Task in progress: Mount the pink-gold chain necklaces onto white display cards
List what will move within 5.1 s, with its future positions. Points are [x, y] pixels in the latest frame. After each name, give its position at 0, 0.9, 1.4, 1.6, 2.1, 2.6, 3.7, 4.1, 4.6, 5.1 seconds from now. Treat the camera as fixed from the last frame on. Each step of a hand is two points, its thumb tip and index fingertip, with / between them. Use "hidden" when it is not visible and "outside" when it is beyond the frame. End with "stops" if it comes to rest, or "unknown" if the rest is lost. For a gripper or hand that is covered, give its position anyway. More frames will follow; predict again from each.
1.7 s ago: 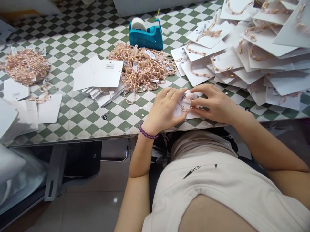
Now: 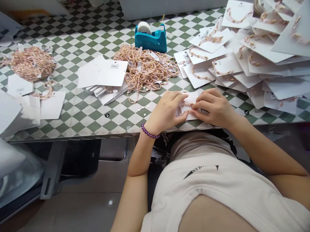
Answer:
left hand: [187, 111]/[189, 100] [187, 111]/[186, 107] [185, 109]/[187, 102] [187, 110]/[187, 103] [183, 102]/[175, 106] [189, 111]/[189, 101] [186, 108]/[187, 104] [186, 108]/[186, 108] [181, 105]/[181, 106] [181, 104]/[180, 108]
right hand: [192, 110]/[193, 109] [191, 110]/[194, 110] [189, 110]/[190, 106] [190, 109]/[192, 106] [190, 109]/[194, 108] [191, 108]/[191, 107] [192, 108]/[191, 107] [191, 110]/[191, 110] [188, 107]/[185, 108] [157, 33]/[157, 29]

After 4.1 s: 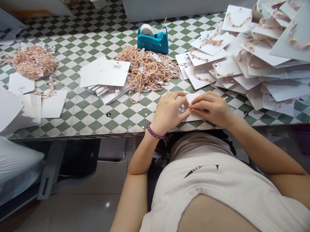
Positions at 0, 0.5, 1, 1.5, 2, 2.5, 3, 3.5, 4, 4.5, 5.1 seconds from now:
piece of clear tape: hidden hidden hidden hidden [165, 28] [167, 32] [167, 36] [175, 67] [185, 105] stops
left hand: [187, 108]/[187, 108] [182, 105]/[182, 106] stops
right hand: [191, 110]/[192, 110] [189, 107]/[186, 108] [159, 35]/[159, 31] [150, 22]/[159, 29] [166, 24]/[170, 23] [163, 24]/[165, 35] [163, 39]/[172, 35] unknown

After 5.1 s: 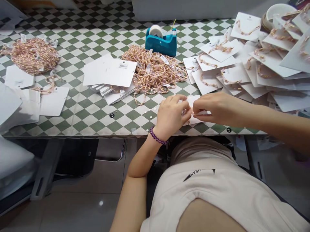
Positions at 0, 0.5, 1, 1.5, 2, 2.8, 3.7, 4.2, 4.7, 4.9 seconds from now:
piece of clear tape: [192, 112] [191, 113] hidden hidden hidden hidden hidden hidden [190, 104] [189, 103]
right hand: [196, 114]/[200, 116] [195, 115]/[199, 117] [192, 115]/[195, 116] [191, 111]/[192, 110] [194, 112]/[194, 113] [192, 112]/[194, 114] [194, 109]/[194, 109] [193, 107]/[194, 110] [190, 108]/[191, 104] [190, 108]/[191, 106]

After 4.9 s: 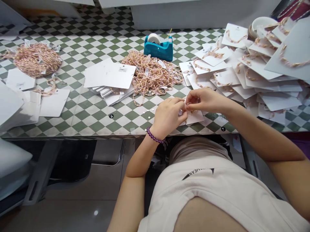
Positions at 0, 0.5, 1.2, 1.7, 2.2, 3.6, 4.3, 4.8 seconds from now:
white display card: [191, 112] [191, 112] [190, 111] [190, 111] [187, 110] [186, 108] [184, 110] [193, 107]
left hand: [184, 111]/[184, 112] [184, 110]/[184, 113] [183, 111]/[183, 113] [185, 109]/[184, 110] [183, 106]/[183, 106] [181, 107]/[185, 106] [171, 101]/[179, 92] [179, 108]/[182, 88]
right hand: [186, 108]/[186, 107] [187, 107]/[187, 105] [186, 106]/[191, 103] [191, 98]/[187, 98] [188, 110]/[184, 108] [190, 129]/[191, 125] [194, 127]/[191, 123] [203, 117]/[198, 122]

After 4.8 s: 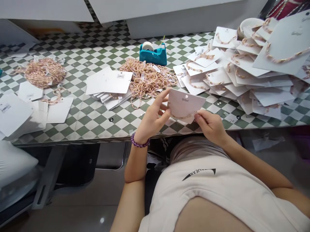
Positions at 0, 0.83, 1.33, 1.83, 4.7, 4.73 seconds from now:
white display card: [186, 106] [231, 69] [292, 18] stops
pink-gold chain necklace: [184, 117] [231, 77] [289, 28] stops
white display card: [119, 82] [119, 82] [119, 82] [119, 82] [104, 69] [100, 68]
pink-gold chain necklace: hidden hidden hidden [164, 74] [201, 95] [197, 95]
left hand: [172, 108]/[174, 89] [175, 105]/[172, 87] [176, 109]/[180, 101] [177, 111]/[182, 105] [101, 69]/[100, 63] [96, 68]/[96, 61]

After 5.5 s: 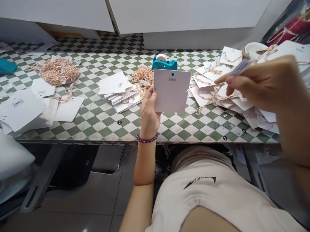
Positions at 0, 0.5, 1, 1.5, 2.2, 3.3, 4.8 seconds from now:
white display card: [171, 91] [171, 93] [194, 104] [196, 105] [197, 105] [198, 115] [201, 108]
pink-gold chain necklace: [213, 100] [212, 100] [198, 97] [196, 95] [193, 108] [191, 115] [193, 113]
left hand: [153, 90]/[158, 85] [154, 94]/[158, 87] [175, 100]/[185, 95] [186, 102]/[188, 94] [187, 101]/[189, 94] [180, 97]/[180, 96] [186, 102]/[184, 97]
right hand: [226, 79]/[242, 96] [225, 81]/[233, 81] [202, 34]/[195, 32] [193, 43]/[192, 46] [207, 80]/[203, 81] [200, 105]/[206, 103] [201, 108]/[209, 101]

